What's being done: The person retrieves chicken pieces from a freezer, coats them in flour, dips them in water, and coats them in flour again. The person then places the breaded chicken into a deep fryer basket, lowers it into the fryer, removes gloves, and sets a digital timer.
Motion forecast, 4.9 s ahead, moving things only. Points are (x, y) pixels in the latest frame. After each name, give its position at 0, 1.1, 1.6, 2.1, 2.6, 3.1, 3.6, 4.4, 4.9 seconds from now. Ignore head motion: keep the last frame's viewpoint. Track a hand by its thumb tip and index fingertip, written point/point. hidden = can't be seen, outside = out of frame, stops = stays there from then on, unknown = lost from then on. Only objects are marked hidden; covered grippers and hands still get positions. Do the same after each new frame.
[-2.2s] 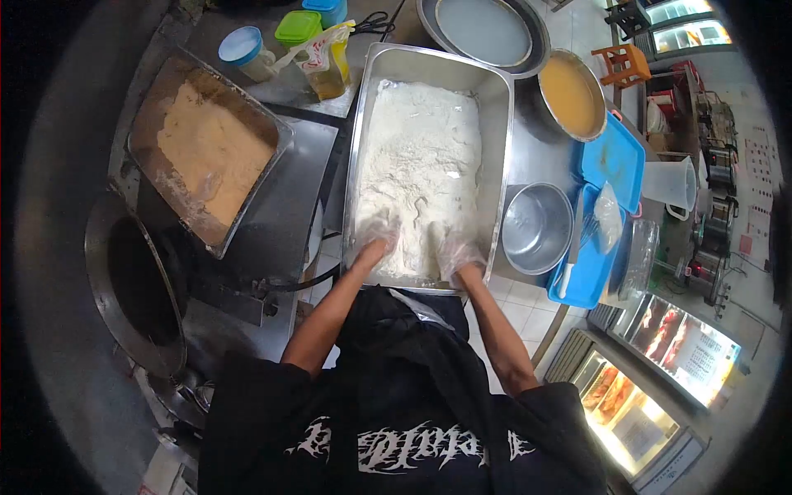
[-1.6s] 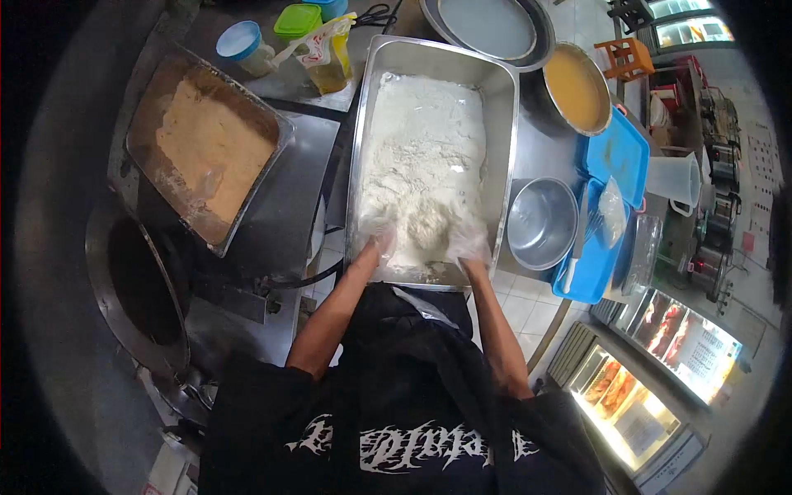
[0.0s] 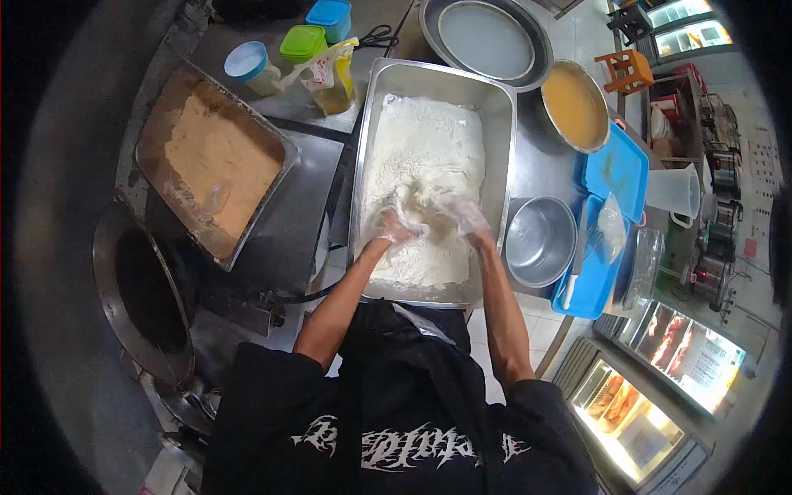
left hand: (429, 237)/(401, 194) (425, 200)/(432, 209) (395, 215)/(393, 206) (416, 194)/(421, 199) (416, 197)/(418, 197) (417, 209)/(417, 208) (408, 222)/(407, 212) (402, 207)/(403, 206) (426, 218)/(427, 208)
right hand: (453, 209)/(449, 201) (426, 218)/(426, 210) (448, 198)/(450, 179) (425, 207)/(425, 195) (415, 209)/(420, 191) (422, 212)/(425, 204) (424, 223)/(423, 211) (412, 210)/(436, 182) (433, 177)/(454, 163)

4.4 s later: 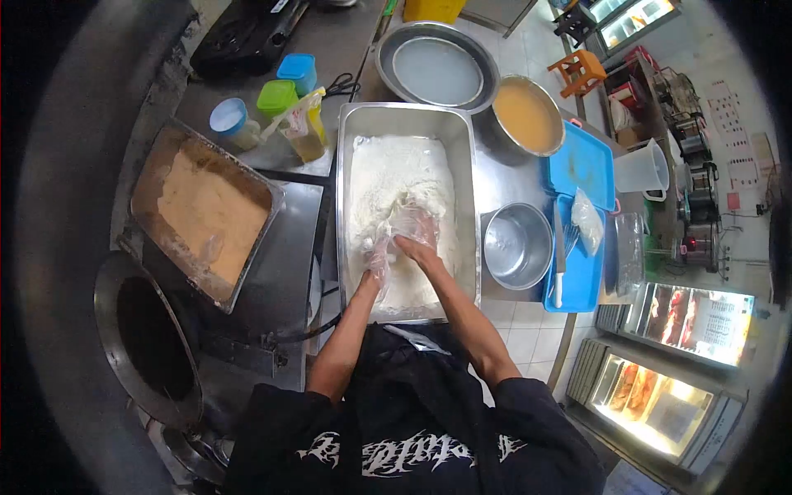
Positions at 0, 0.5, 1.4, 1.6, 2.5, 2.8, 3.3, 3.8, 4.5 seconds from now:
left hand: (382, 235)/(384, 235) (406, 242)/(406, 233) (400, 255)/(391, 237) (402, 278)/(381, 248) (411, 277)/(402, 258) (402, 276)/(386, 251) (407, 264)/(400, 245) (400, 273)/(381, 248) (401, 283)/(393, 248)
right hand: (392, 236)/(410, 208) (407, 205)/(424, 190) (411, 243)/(411, 231) (415, 258)/(420, 245) (414, 273)/(411, 272) (421, 256)/(417, 248) (401, 246)/(399, 235) (420, 256)/(424, 238) (430, 256)/(427, 250)

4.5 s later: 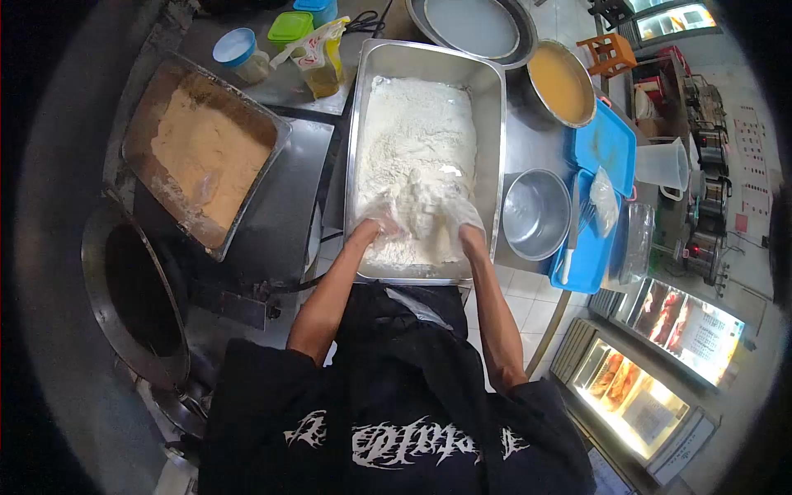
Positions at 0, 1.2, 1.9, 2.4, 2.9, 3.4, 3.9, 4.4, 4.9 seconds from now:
left hand: (411, 237)/(405, 199) (421, 229)/(407, 202) (419, 223)/(390, 198) (396, 216)/(383, 210) (400, 206)/(408, 206) (405, 210)/(405, 212) (397, 202)/(392, 197) (413, 196)/(411, 196) (408, 204)/(403, 204)
right hand: (445, 212)/(442, 205) (419, 213)/(412, 202) (405, 209)/(400, 209) (428, 206)/(424, 200) (413, 213)/(406, 208) (417, 221)/(414, 219) (444, 208)/(438, 207) (418, 216)/(411, 215) (412, 225)/(407, 215)

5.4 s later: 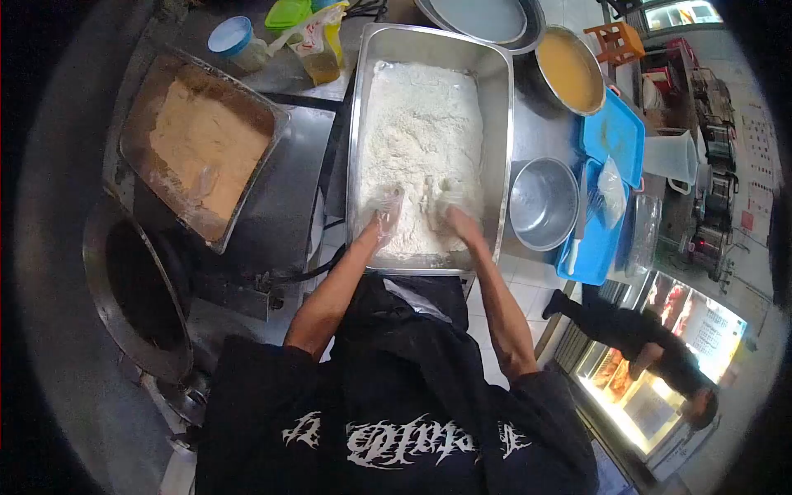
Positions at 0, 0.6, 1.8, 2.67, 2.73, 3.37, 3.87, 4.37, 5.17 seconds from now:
flour-coated chicken pieces: (443, 189) (438, 189) (449, 192) (437, 180) (435, 175) (449, 155) hidden hidden (428, 182)
flour-coated chicken pieces: hidden (393, 198) (385, 188) (395, 203) (396, 202) (409, 187) (393, 193) (397, 191) (404, 188)
left hand: (400, 188)/(400, 190) (401, 195)/(403, 195) (399, 184)/(397, 174) (390, 191)/(401, 195) (392, 191)/(404, 196) (414, 193)/(414, 176) (401, 192)/(387, 186) (412, 185)/(415, 180) (418, 214)/(406, 180)
right hand: (442, 210)/(441, 210) (430, 211)/(428, 207) (450, 214)/(446, 213) (435, 196)/(435, 188) (432, 194)/(434, 183) (423, 154)/(453, 143) (432, 203)/(440, 189) (425, 204)/(427, 189) (417, 196)/(419, 179)

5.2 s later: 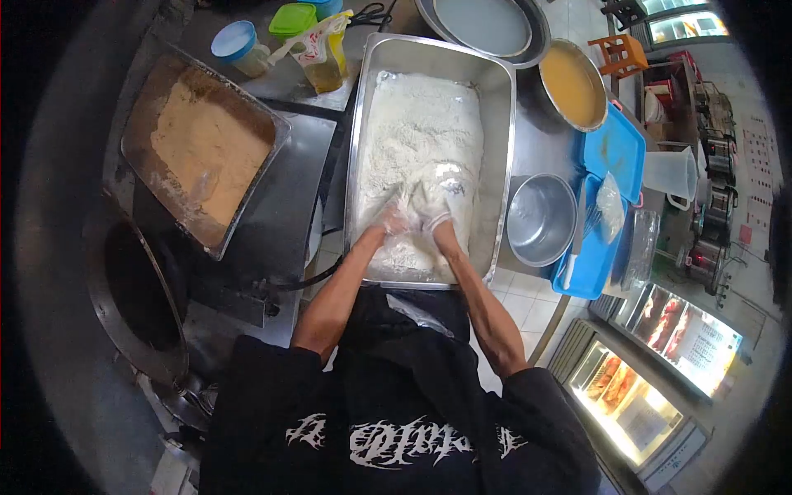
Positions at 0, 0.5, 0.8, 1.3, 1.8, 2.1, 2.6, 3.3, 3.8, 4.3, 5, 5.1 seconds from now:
flour-coated chicken pieces: (427, 196) (435, 180) (405, 184) (432, 196) (438, 222) (435, 225) (452, 190) (453, 159) (452, 155) (457, 167) (448, 159) (458, 169)
flour-coated chicken pieces: (402, 200) (403, 197) (404, 195) (405, 192) (440, 172) (425, 184) (389, 201) (390, 182) (411, 192) (437, 177) (444, 186) (426, 193)
left hand: (415, 227)/(405, 192) (413, 232)/(374, 201) (421, 218)/(393, 188) (426, 221)/(415, 180) (440, 176)/(439, 173) (426, 190)/(427, 181) (409, 205)/(406, 200) (412, 178)/(407, 177) (436, 187)/(432, 187) (443, 172)/(438, 175) (450, 180)/(446, 182) (446, 187)/(441, 186)
right hand: (416, 209)/(418, 192) (444, 192)/(442, 183) (400, 185)/(409, 175) (434, 210)/(439, 194) (446, 233)/(447, 217) (441, 237)/(442, 223) (444, 208)/(441, 194) (447, 172)/(443, 167) (446, 170)/(441, 162) (460, 171)/(455, 165) (448, 170)/(445, 160) (451, 177)/(448, 166)

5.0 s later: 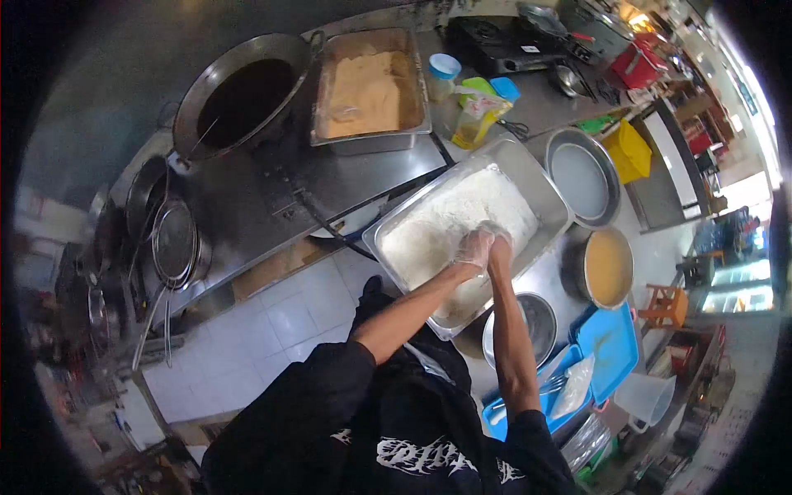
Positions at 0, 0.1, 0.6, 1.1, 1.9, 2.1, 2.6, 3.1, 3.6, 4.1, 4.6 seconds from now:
flour-coated chicken pieces: (493, 231) (495, 238) (483, 236) (478, 240) (92, 397) (75, 405) (68, 398) hidden (56, 349) (75, 338) (80, 326)
flour-coated chicken pieces: (478, 241) (465, 233) (457, 236) (419, 246) (114, 452) (115, 462) (116, 469) hidden hidden (49, 342) (52, 326)
left hand: (485, 240)/(481, 241) (480, 239)/(477, 237) (474, 238)/(473, 238) (432, 257)/(428, 256) (118, 452)/(112, 444) (119, 463)/(112, 459) (117, 467)/(115, 468) unknown
right hand: (488, 238)/(490, 232) (487, 238)/(491, 231) (488, 237)/(486, 234) (438, 223)/(437, 215) (79, 385)/(80, 381) (71, 401)/(72, 399) (66, 395)/(66, 395) unknown

